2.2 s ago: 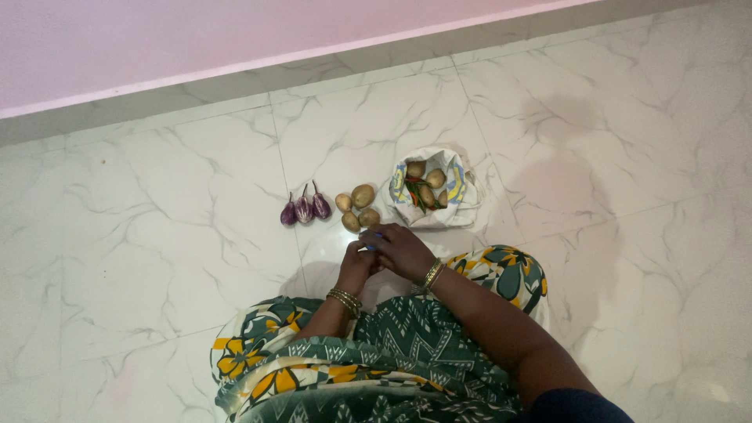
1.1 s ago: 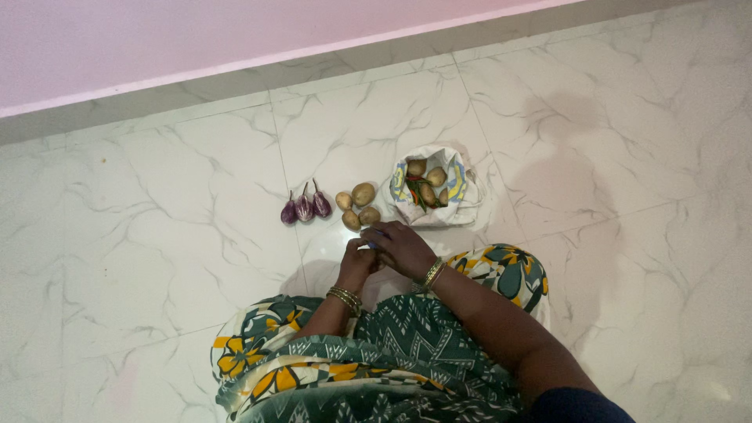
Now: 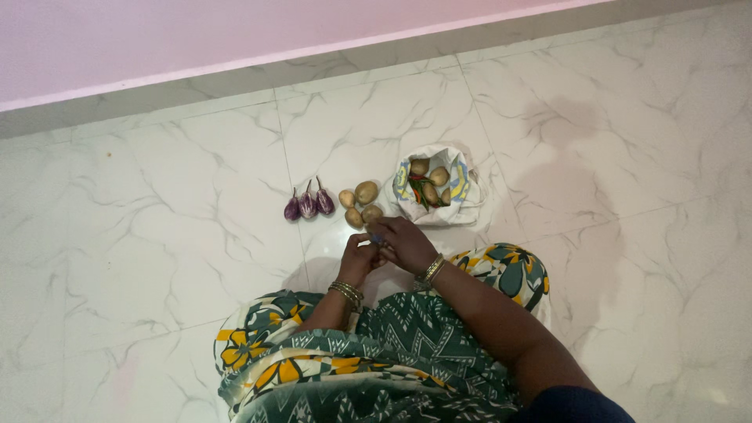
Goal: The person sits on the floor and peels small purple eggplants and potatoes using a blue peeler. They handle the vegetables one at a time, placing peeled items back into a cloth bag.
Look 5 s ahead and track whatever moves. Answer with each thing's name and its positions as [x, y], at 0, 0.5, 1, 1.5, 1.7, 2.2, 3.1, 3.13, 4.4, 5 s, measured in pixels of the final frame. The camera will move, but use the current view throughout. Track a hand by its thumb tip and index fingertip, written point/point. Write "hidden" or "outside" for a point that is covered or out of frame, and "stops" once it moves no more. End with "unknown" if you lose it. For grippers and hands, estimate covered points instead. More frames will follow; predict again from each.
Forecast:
blue peeler: [376, 239] [389, 227] [402, 216] [387, 201] [376, 193] [398, 186] [440, 212] stops
round brown potato: [372, 228] [377, 234] [392, 219] [382, 210] stops
small oblong potato: [354, 217] [354, 217] [354, 217] [354, 217] [354, 217] [354, 217] [352, 233] [356, 236] [362, 200] [359, 200]
left hand: [376, 244]/[371, 237] [382, 242]/[371, 228] [389, 248]/[382, 232] [411, 291]/[411, 269] [411, 292]/[413, 268] [414, 290]/[414, 268] [363, 235]/[345, 216] [366, 236]/[346, 216] [363, 212]/[351, 200] [386, 211]/[380, 200]
right hand: [381, 250]/[369, 224] [383, 252]/[377, 216] [393, 234]/[396, 204] [378, 221]/[384, 194] [369, 213]/[376, 184] [392, 194]/[394, 174] [436, 215]/[436, 203] [436, 215]/[436, 203] [433, 218]/[436, 207] [441, 208]/[432, 192]

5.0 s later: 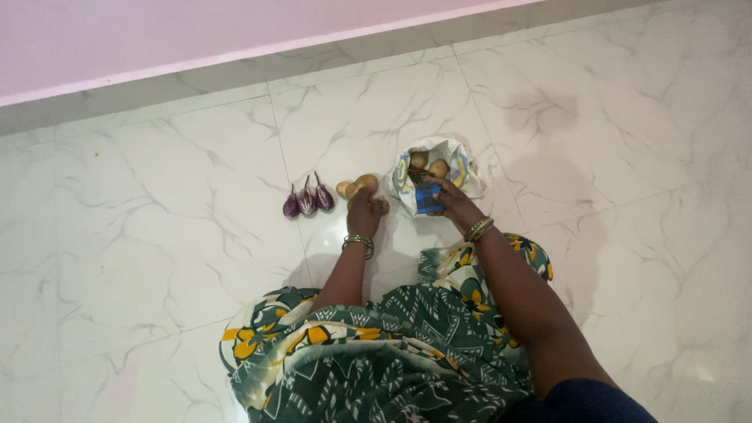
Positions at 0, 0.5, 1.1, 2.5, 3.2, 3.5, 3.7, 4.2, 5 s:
blue peeler: [429, 199] [403, 197] [408, 200] [406, 199] [431, 180] hidden hidden hidden [398, 222]
oval tan potato: [443, 185] [443, 185] [443, 185] [443, 185] hidden hidden hidden hidden [377, 245]
left hand: [381, 201]/[373, 191] [398, 195]/[407, 189] [407, 202]/[412, 194] [414, 216]/[401, 182] [374, 206]/[371, 187] [368, 260]/[360, 238] [381, 261]/[374, 239] [385, 254]/[378, 232] [373, 229]/[382, 236]
right hand: [435, 196]/[426, 181] [411, 206]/[409, 182] [416, 204]/[415, 189] [405, 213]/[409, 191] [433, 181]/[435, 170] [428, 188]/[439, 172] [428, 184]/[434, 183] [432, 176]/[436, 171] [405, 225]/[399, 210]

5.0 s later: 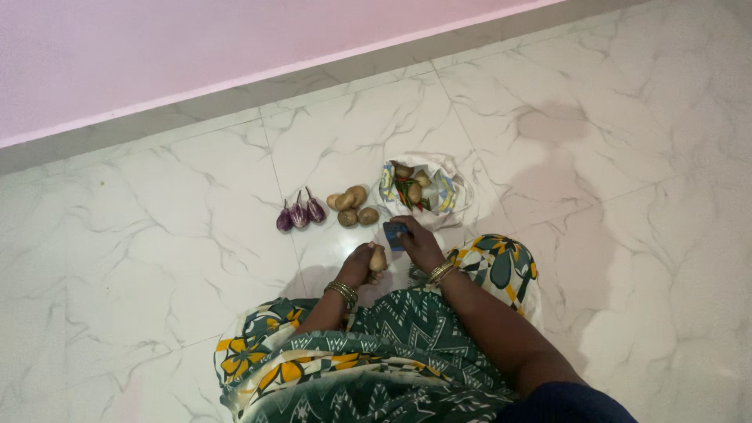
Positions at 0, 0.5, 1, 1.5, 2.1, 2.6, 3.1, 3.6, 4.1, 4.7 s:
blue peeler: [395, 235] [389, 236] [377, 240] [376, 240] [384, 232] [374, 239] [385, 236] [367, 243] [381, 232] [368, 243]
oval tan potato: [377, 258] [382, 245] [371, 247] [370, 245] [379, 243] [360, 236] [375, 240] [358, 235] [374, 242] [362, 241]
left hand: [372, 244]/[382, 250] [383, 256]/[376, 233] [376, 255]/[369, 232] [375, 254]/[366, 233] [381, 256]/[371, 230] [368, 249]/[353, 228] [378, 254]/[365, 230] [366, 253]/[353, 230] [378, 256]/[364, 232] [372, 257]/[357, 232]
right hand: [402, 238]/[395, 223] [392, 242]/[385, 226] [388, 248]/[373, 233] [389, 248]/[375, 234] [391, 236]/[382, 223] [383, 250]/[371, 232] [388, 236]/[380, 224] [379, 254]/[364, 238] [385, 237]/[377, 225] [377, 256]/[365, 238]

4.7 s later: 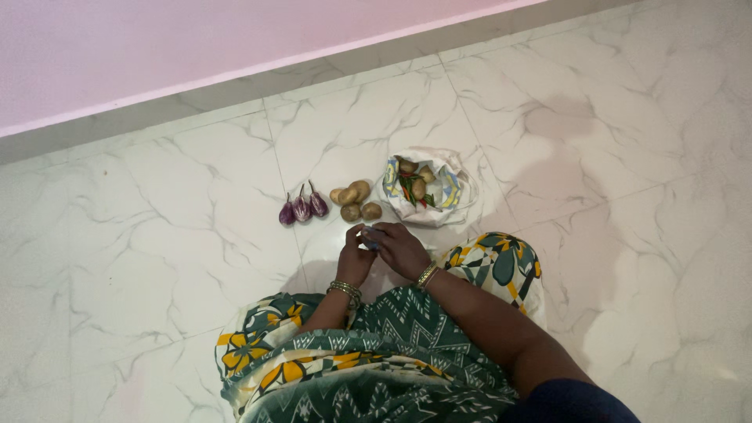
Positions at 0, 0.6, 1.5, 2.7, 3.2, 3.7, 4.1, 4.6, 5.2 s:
blue peeler: [371, 237] [387, 229] [375, 234] [379, 228] [380, 234] [376, 233] [385, 225] [369, 237] [385, 228]
right hand: [380, 250]/[368, 232] [389, 229]/[380, 221] [384, 242]/[373, 224] [389, 234]/[379, 218] [383, 237]/[377, 220] [386, 239]/[375, 222] [389, 230]/[381, 215] [382, 245]/[369, 228] [389, 230]/[381, 218]

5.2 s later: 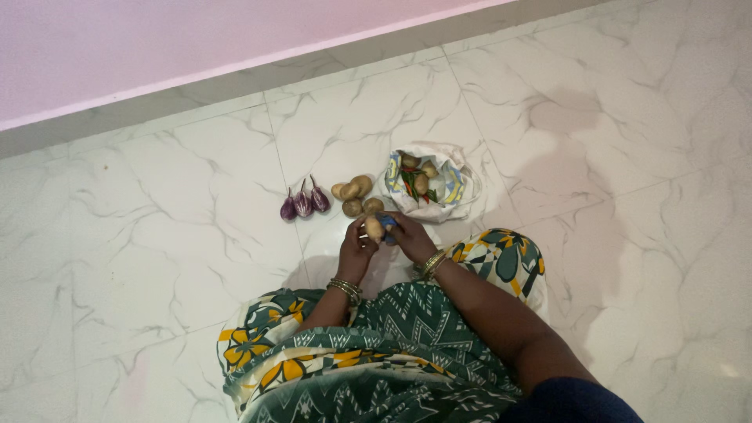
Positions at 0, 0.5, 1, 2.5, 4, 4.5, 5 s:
oval tan potato: [374, 228] [362, 223] [379, 237] [377, 229] [360, 220] [377, 237] [372, 224]
left hand: [376, 243]/[365, 217] [366, 238]/[354, 217] [382, 246]/[372, 222] [381, 242]/[370, 217] [365, 231]/[354, 213] [380, 246]/[370, 223] [378, 240]/[364, 212]
right hand: [390, 227]/[383, 215] [381, 243]/[370, 223] [388, 230]/[378, 214] [390, 223]/[380, 212] [384, 237]/[377, 212] [388, 235]/[375, 217] [391, 223]/[381, 214]

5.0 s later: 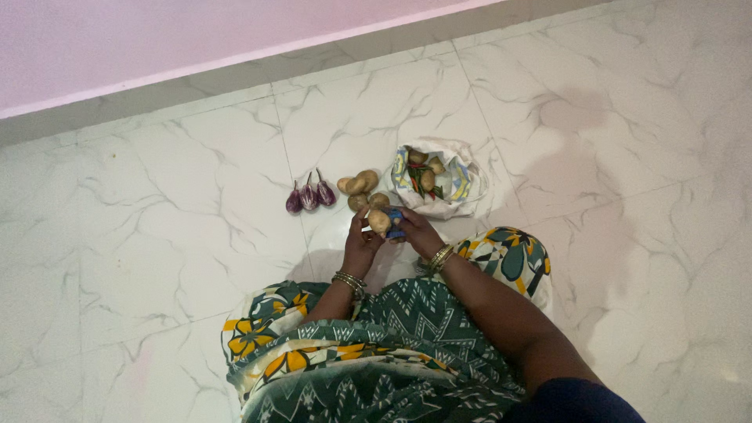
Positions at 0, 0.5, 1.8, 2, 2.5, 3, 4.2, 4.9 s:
blue peeler: [395, 222] [382, 225] [379, 224] [389, 217] [382, 224] [388, 217] [380, 225] [389, 216]
left hand: [383, 236]/[370, 208] [380, 234]/[365, 209] [372, 229]/[361, 211] [388, 242]/[380, 220] [374, 229]/[363, 212] [384, 239]/[377, 217] [375, 233]/[363, 214] [385, 239]/[378, 217]
right hand: [397, 219]/[387, 210] [388, 234]/[379, 213] [389, 234]/[379, 211] [399, 226]/[388, 206] [391, 233]/[381, 211] [396, 225]/[385, 206] [392, 233]/[380, 212] [398, 226]/[388, 208]

